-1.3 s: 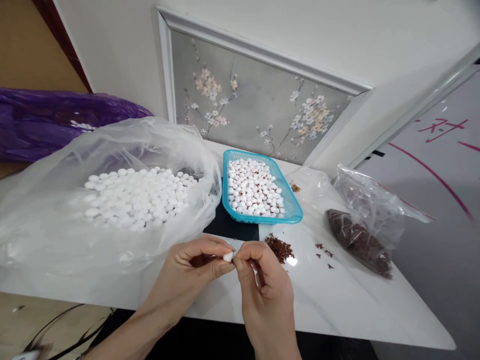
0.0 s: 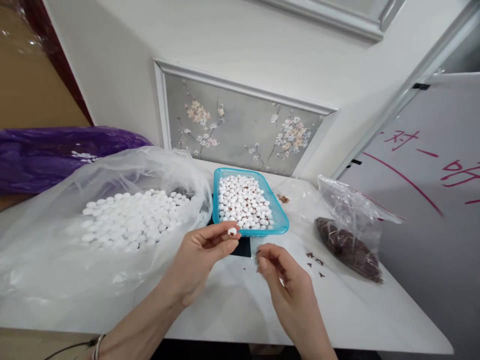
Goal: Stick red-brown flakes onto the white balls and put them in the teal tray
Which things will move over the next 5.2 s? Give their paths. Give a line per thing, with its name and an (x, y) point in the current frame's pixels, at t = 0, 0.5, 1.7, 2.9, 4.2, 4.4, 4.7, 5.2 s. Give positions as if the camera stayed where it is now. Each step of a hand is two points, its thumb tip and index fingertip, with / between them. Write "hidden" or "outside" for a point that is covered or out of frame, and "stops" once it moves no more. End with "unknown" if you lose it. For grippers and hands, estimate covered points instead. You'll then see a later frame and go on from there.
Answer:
left hand: (240, 238)/(239, 225) (242, 238)/(244, 227) (167, 217)/(175, 214) (230, 256)/(233, 254) (223, 256)/(224, 255) (223, 257)/(223, 256) (223, 257)/(222, 256) (224, 260)/(225, 260)
right hand: (263, 260)/(258, 252) (266, 270)/(258, 264) (260, 297)/(254, 299) (293, 266)/(292, 270) (232, 263)/(230, 271) stops

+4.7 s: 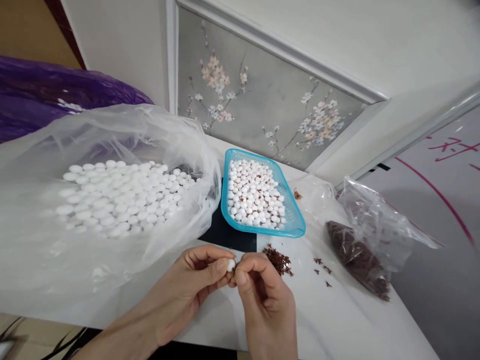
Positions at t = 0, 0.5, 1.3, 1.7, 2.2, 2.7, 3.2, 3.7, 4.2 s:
white ball: (230, 265) (232, 267) (237, 265) (236, 271) (235, 273) (239, 275) (236, 277) hidden hidden
left hand: (232, 261)/(231, 259) (234, 265)/(234, 265) (238, 272)/(244, 264) (235, 276)/(244, 268) (235, 277)/(240, 271) (238, 286)/(245, 271) (238, 282)/(239, 280) (256, 210)/(267, 204) (164, 205)/(177, 205)
right hand: (241, 269)/(237, 280) (242, 268)/(239, 277) (262, 270)/(259, 262) (248, 278)/(242, 272) (251, 281)/(248, 269) (260, 284)/(254, 272) (256, 311)/(248, 311) (294, 271)/(288, 274) (306, 282)/(301, 279)

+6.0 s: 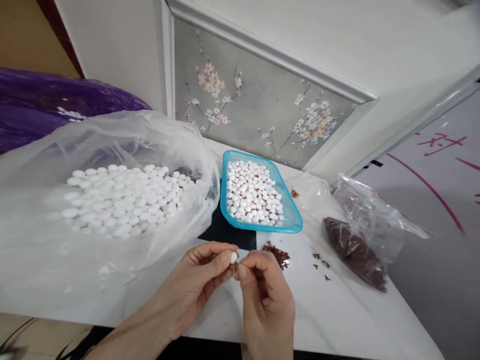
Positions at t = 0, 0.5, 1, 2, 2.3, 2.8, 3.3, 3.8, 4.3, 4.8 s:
teal plastic tray: (257, 192) (257, 192) (257, 192) (257, 192) (257, 192) (257, 192) (249, 193) (250, 198) stops
left hand: (234, 255)/(233, 251) (235, 258)/(235, 256) (229, 247)/(236, 251) (244, 267)/(243, 264) (240, 269)/(240, 264) (255, 214)/(266, 193) (224, 227)/(246, 228) (225, 228)/(243, 228) (229, 233)/(243, 227) (229, 232)/(244, 227)
right hand: (244, 267)/(239, 276) (243, 268)/(239, 278) (257, 263)/(255, 255) (255, 264)/(249, 262) (261, 269)/(255, 266) (284, 219)/(271, 210) (250, 208)/(232, 200) (248, 179)/(236, 173) (241, 167)/(229, 164) (258, 168)/(250, 170)

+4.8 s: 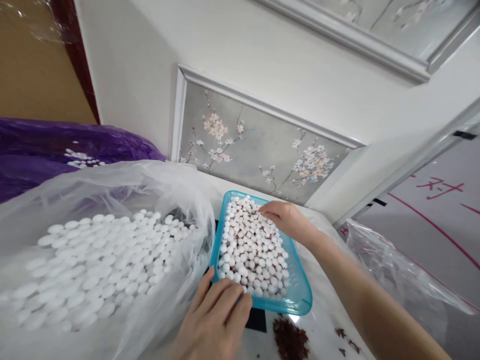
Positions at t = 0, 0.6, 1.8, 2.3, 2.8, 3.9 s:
teal plastic tray: (258, 253) (258, 254) (268, 259) stops
left hand: (234, 312)/(252, 301) (233, 314)/(252, 301) (134, 341)/(161, 335) (143, 299)/(158, 290) outside outside
right hand: (264, 213)/(256, 214) (265, 218)/(257, 220) outside outside outside/(315, 348) outside

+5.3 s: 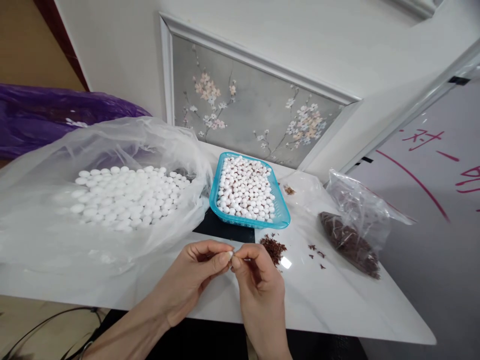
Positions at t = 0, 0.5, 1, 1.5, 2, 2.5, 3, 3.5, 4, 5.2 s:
white ball: (231, 256) (230, 251) (226, 267) (230, 260) (242, 244) hidden hidden hidden hidden hidden
white ball: hidden hidden hidden hidden hidden hidden hidden (199, 226) (227, 249) (234, 256)
red-brown flake: hidden hidden hidden hidden hidden hidden (294, 244) (250, 257) (235, 259) hidden
left hand: (232, 255)/(231, 252) (232, 249)/(235, 248) (232, 272)/(228, 267) (228, 264)/(233, 245) (247, 245)/(244, 243) (232, 207)/(244, 201) (160, 216)/(175, 218) (201, 228)/(204, 224) (228, 244)/(232, 244) (236, 257)/(236, 256)
right hand: (239, 257)/(236, 265) (265, 254)/(260, 252) (267, 260)/(262, 265) (272, 269)/(267, 277) (286, 256)/(279, 257) (276, 235)/(272, 239) (298, 244)/(297, 246) (255, 256)/(252, 266) (242, 259)/(239, 264) (237, 257)/(238, 263)

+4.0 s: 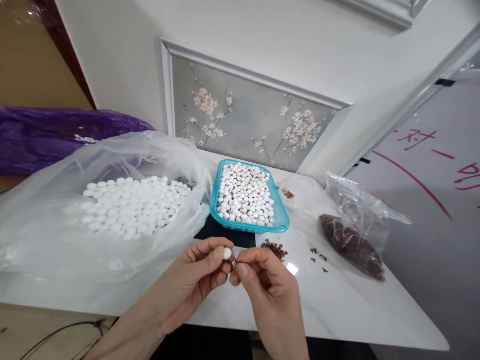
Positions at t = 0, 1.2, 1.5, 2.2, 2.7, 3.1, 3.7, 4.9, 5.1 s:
white ball: (227, 254) (234, 260) (235, 257) (230, 257) (237, 259) (240, 262) hidden hidden hidden
left hand: (228, 249)/(232, 249) (236, 261)/(237, 260) (236, 260)/(240, 262) (235, 259)/(236, 256) (243, 264)/(243, 260) (246, 265)/(245, 261) (197, 203)/(211, 200) (250, 254)/(254, 254) (249, 254)/(251, 253)
right hand: (241, 263)/(238, 268) (237, 262)/(238, 268) (237, 258)/(241, 261) (300, 266)/(297, 272) (299, 254)/(293, 250) (293, 252)/(285, 255) (292, 255)/(286, 259) (261, 275)/(260, 286) (256, 271)/(254, 283)

